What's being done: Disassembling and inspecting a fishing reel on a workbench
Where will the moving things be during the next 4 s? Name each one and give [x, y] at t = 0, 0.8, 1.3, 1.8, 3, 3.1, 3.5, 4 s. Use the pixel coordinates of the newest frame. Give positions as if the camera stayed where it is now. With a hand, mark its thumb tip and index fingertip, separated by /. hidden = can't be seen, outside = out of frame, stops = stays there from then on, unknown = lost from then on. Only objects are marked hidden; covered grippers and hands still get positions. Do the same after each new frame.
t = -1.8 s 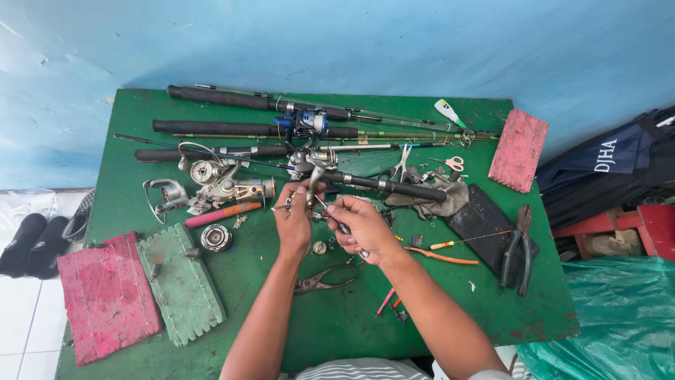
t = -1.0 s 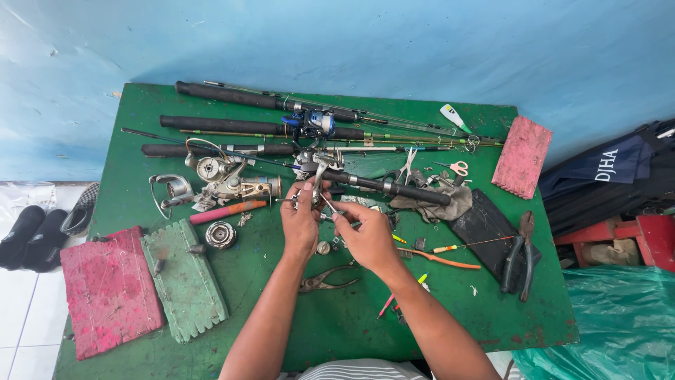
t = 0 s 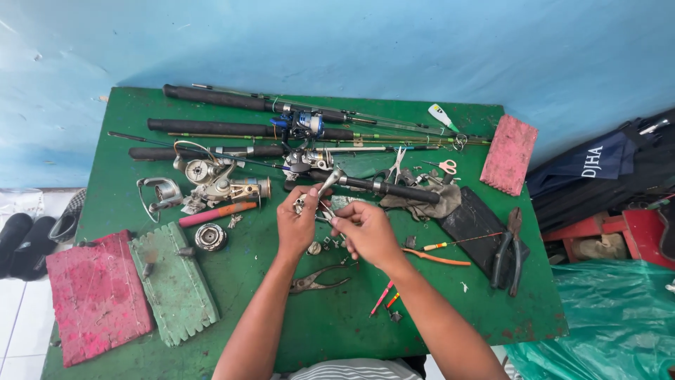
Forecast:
silver fishing reel body: [311, 199] [313, 201] [315, 201] [316, 200] [314, 202] [314, 203] [317, 203] [286, 185]
small blue-handled screwdriver: [334, 217] [334, 221] [345, 239] [346, 235] [326, 217] [327, 218] [343, 242] [364, 212]
left hand: [314, 189]/[326, 190] [319, 192]/[329, 200] [317, 194]/[328, 200] [320, 193]/[331, 200] [315, 196]/[324, 201] [319, 197]/[328, 203] [323, 197]/[330, 206] [294, 192]/[281, 164]
right hand: [336, 221]/[336, 218] [332, 221]/[324, 225] [333, 223]/[331, 220] [337, 214]/[342, 221] [328, 221]/[318, 213] [329, 221]/[318, 213] [333, 216]/[323, 215] [355, 217]/[353, 212]

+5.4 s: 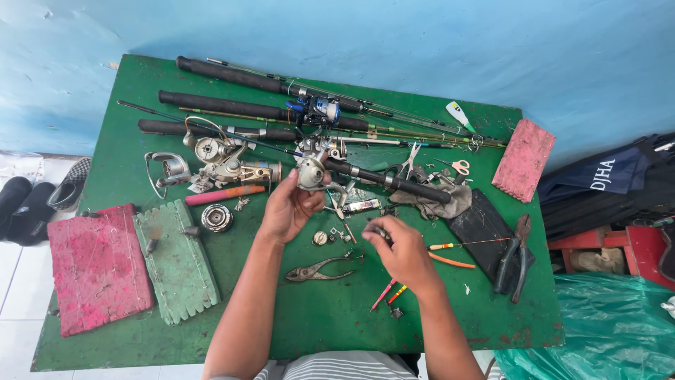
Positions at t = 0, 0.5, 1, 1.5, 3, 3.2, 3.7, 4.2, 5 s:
silver fishing reel body: [311, 172] [336, 195] [348, 196] [345, 204] [337, 195] stops
small blue-handled screwdriver: [383, 234] [377, 208] [374, 211] [385, 186] [369, 217] [368, 218] [361, 208] [367, 216] [364, 217]
left hand: [291, 168]/[322, 159] [311, 179]/[353, 177] [337, 198]/[361, 182] [352, 219]/[363, 194] [344, 198]/[351, 184] [345, 199]/[352, 183] [349, 203]/[354, 183] [345, 205]/[349, 180] [345, 204]/[350, 172]
right hand: [367, 234]/[367, 231] [353, 201]/[357, 199] [357, 196]/[358, 196] [355, 198]/[376, 177] [366, 217]/[352, 197] [364, 217]/[352, 198] [369, 219]/[355, 201] [363, 224]/[369, 208] [359, 216]/[363, 214]

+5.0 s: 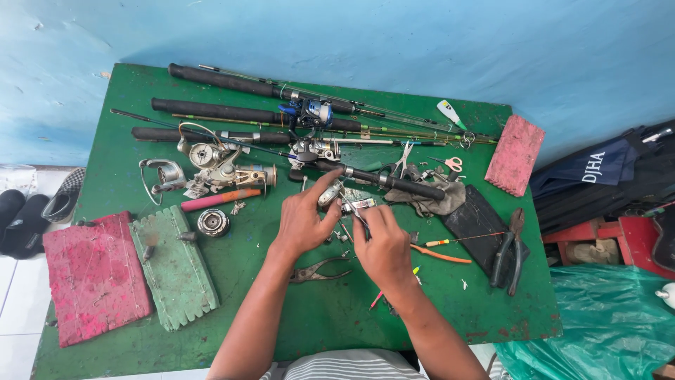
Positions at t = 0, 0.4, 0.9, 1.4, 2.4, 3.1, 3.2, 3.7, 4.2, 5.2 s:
small blue-handled screwdriver: [359, 217] [352, 211] [347, 214] [346, 215] [347, 218] [347, 215] [344, 215] [350, 222] [348, 220] [339, 215]
left hand: [339, 205]/[343, 173] [339, 205]/[344, 178] [332, 205]/[339, 176] [335, 203]/[338, 177] [340, 199]/[344, 176] [342, 201]/[342, 163] [340, 201]/[344, 168] [341, 201]/[346, 181] [341, 210]/[351, 193] [337, 210]/[344, 193]
right hand: [354, 217]/[358, 214] [352, 215]/[351, 216] [348, 222]/[342, 200] [344, 219]/[336, 200] [349, 223]/[349, 221] [351, 228]/[353, 221] [346, 225]/[346, 221] [350, 213]/[352, 222] [346, 225]/[342, 220] [344, 226]/[336, 218]

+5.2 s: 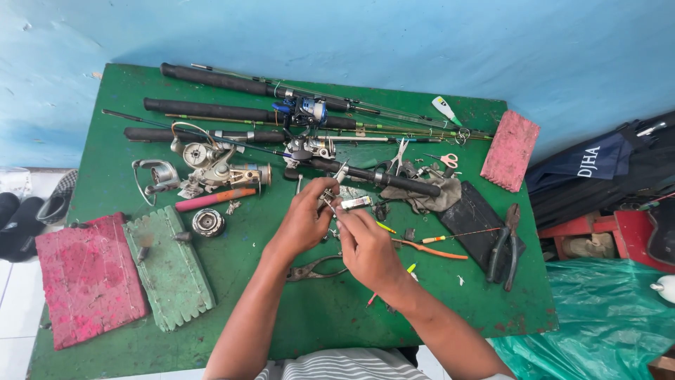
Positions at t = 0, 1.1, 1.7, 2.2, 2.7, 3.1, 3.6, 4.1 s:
silver fishing reel body: [327, 195] [317, 189] [304, 185] [299, 181] [311, 184] [317, 191] [320, 193] [324, 194]
small blue-handled screwdriver: [335, 211] [372, 240] [360, 246] [348, 256] [370, 246] [344, 221] [336, 209] [338, 213]
left hand: [334, 206]/[340, 189] [333, 197]/[311, 152] [273, 168]/[312, 156] [272, 169]/[300, 155] [319, 201]/[315, 167] [292, 170]/[326, 171] [298, 171]/[327, 176] [309, 177]/[330, 185]
right hand: [341, 222]/[333, 214] [368, 219]/[354, 209] [359, 259]/[353, 240] [362, 266]/[346, 254] [361, 248]/[350, 229] [346, 227]/[332, 209] [355, 214]/[329, 206] [347, 226]/[328, 217]

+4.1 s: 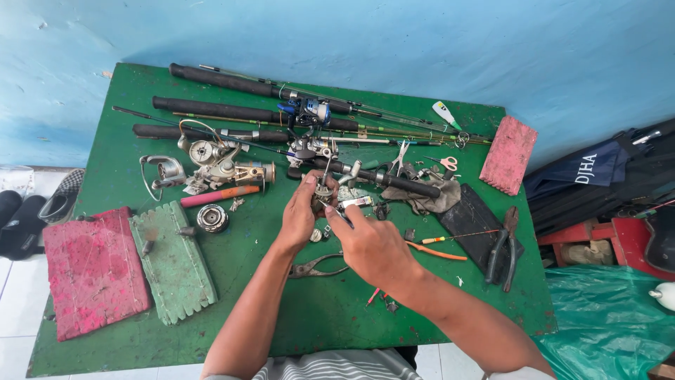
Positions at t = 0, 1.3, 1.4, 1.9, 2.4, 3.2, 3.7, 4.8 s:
silver fishing reel body: [325, 193] [292, 181] [291, 179] [301, 180] [303, 180] [306, 171] [307, 168] [296, 180]
small blue-handled screwdriver: [339, 212] [318, 252] [315, 257] [333, 259] stops
left hand: [310, 176]/[331, 185] [249, 164]/[291, 148] [255, 165]/[292, 146] [281, 180]/[304, 154] [283, 176]/[306, 157] [310, 183]/[306, 154] [309, 179]/[309, 151] [278, 176]/[293, 165]
right hand: [348, 225]/[328, 216] [323, 256]/[326, 249] [321, 262]/[324, 254] [365, 197]/[359, 194] [385, 195]/[381, 187] [375, 204]/[369, 201] [370, 207]/[364, 203] [375, 205]/[374, 194]

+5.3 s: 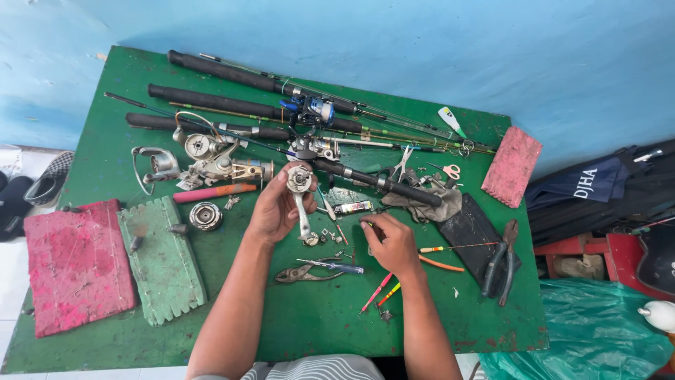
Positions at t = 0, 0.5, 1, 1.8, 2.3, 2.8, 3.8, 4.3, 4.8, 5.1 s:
silver fishing reel body: [299, 186] [301, 174] [321, 181] [337, 201] [337, 201] [337, 202] [337, 203] [317, 197] [277, 178] [298, 185]
small silver reel cover cap: [370, 250] [367, 237] [363, 223] [361, 206] [360, 207] [355, 207] [351, 209] [328, 204] [279, 182] [310, 188]
left hand: [281, 172]/[306, 164] [304, 186]/[297, 155] [308, 183]/[326, 161] [348, 213]/[347, 188] [347, 212]/[348, 188] [345, 213]/[346, 191] [350, 210]/[350, 194] [321, 202]/[326, 186] [264, 179]/[280, 165] [296, 192]/[306, 172]
right hand: [363, 225]/[360, 222] [363, 249]/[364, 241] [361, 229]/[366, 218] [361, 210]/[361, 202] [361, 210]/[362, 201] [353, 211]/[357, 201] [350, 214]/[355, 206] [363, 212]/[365, 204] [362, 247]/[359, 245] [356, 248]/[356, 246]

